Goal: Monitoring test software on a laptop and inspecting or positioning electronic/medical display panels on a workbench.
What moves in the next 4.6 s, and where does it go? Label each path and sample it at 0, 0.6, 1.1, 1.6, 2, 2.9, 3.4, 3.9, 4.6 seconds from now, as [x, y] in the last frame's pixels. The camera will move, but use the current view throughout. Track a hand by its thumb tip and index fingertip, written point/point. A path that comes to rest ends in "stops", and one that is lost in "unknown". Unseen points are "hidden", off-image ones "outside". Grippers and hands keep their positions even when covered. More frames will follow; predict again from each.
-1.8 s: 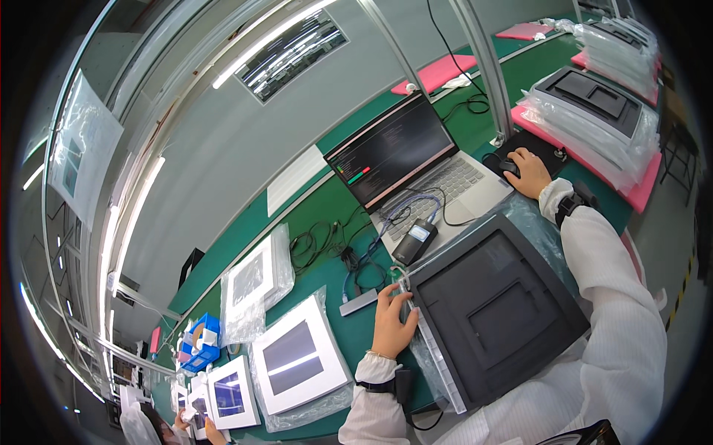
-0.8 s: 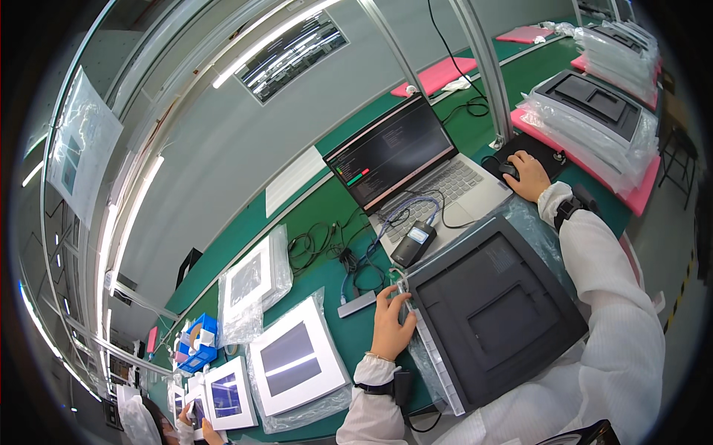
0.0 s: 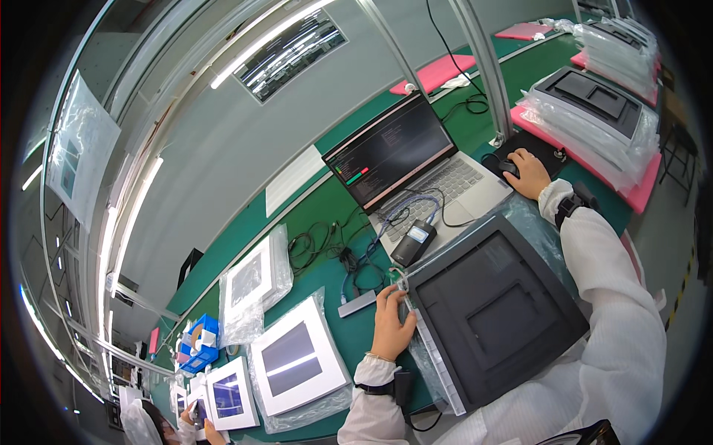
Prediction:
left hand: [412, 313]/[406, 294] [412, 314]/[405, 291] [413, 314]/[405, 290] [414, 312]/[407, 287] [414, 311]/[406, 288] [416, 307]/[406, 286] [410, 308]/[406, 301] [414, 311]/[413, 306] [416, 308]/[413, 308]
right hand: [507, 174]/[510, 158] [507, 174]/[510, 158] [507, 174]/[510, 158] [508, 173]/[511, 157] [507, 174]/[507, 157] [439, 212]/[429, 204] [422, 295]/[409, 294] [419, 302]/[407, 298] [420, 302]/[411, 298]

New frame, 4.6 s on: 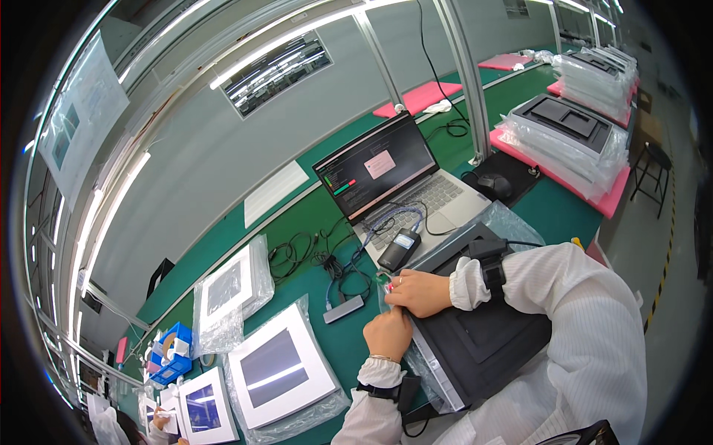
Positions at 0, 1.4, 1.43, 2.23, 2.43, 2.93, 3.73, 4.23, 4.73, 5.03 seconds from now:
left hand: [401, 314]/[398, 314] [365, 306]/[370, 298] [364, 306]/[370, 298] [356, 312]/[364, 316] [356, 311]/[363, 315] [357, 312]/[365, 315] [345, 312]/[353, 314] stops
right hand: [406, 307]/[398, 303] [455, 192]/[446, 182] [455, 195]/[446, 184] [486, 195]/[483, 180] [488, 193]/[486, 181] stops

